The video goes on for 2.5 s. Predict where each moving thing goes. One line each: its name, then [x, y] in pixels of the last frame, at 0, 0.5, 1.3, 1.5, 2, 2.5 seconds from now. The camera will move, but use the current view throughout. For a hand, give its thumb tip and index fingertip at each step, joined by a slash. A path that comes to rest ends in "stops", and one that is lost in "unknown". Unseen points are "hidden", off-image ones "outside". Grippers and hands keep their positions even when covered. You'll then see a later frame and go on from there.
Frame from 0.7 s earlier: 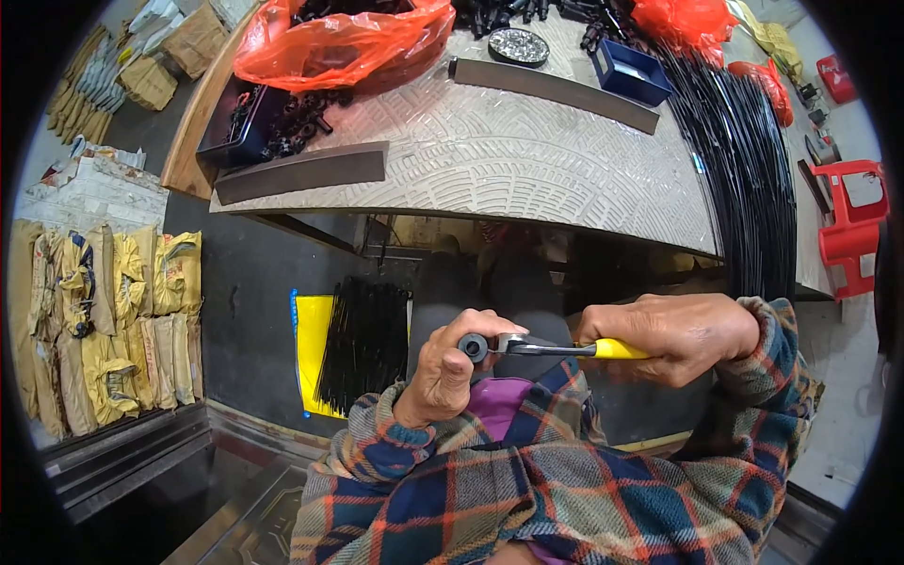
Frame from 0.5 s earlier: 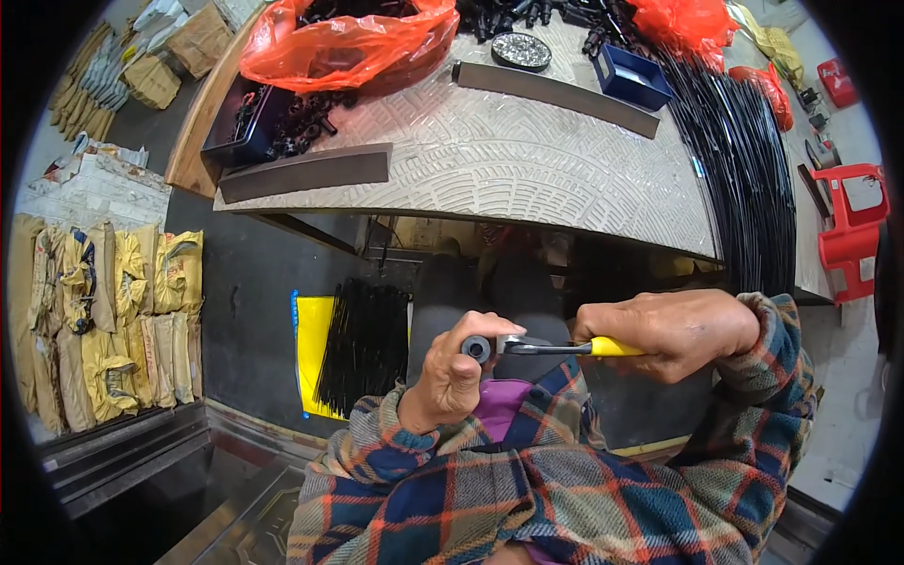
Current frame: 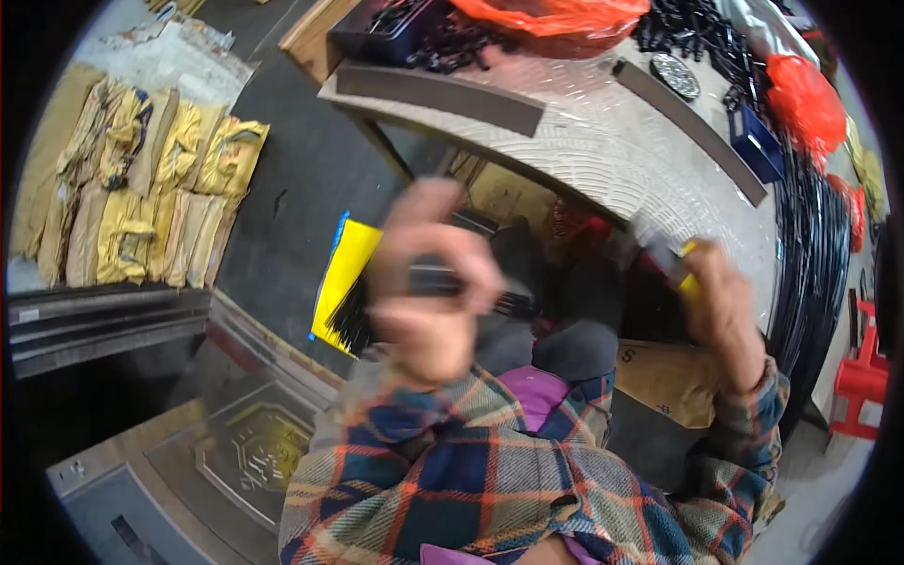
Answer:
yellow-handled pliers: [674, 266] [726, 222] stops
black umbrella rib assembly with plastic hub: [449, 282] [427, 238] hidden hidden hidden hidden
bunch of thin black metal ribs: hidden hidden hidden [800, 290] [839, 311] hidden
left hand: [365, 335]/[452, 193] [430, 241]/[440, 217] [559, 337]/[572, 308] [589, 357]/[606, 336] [611, 381]/[631, 367] [610, 390]/[634, 379]
right hand: [690, 284]/[689, 264] [753, 279]/[760, 259] [794, 281]/[795, 288] [799, 280]/[794, 288] [834, 307]/[829, 323] unknown

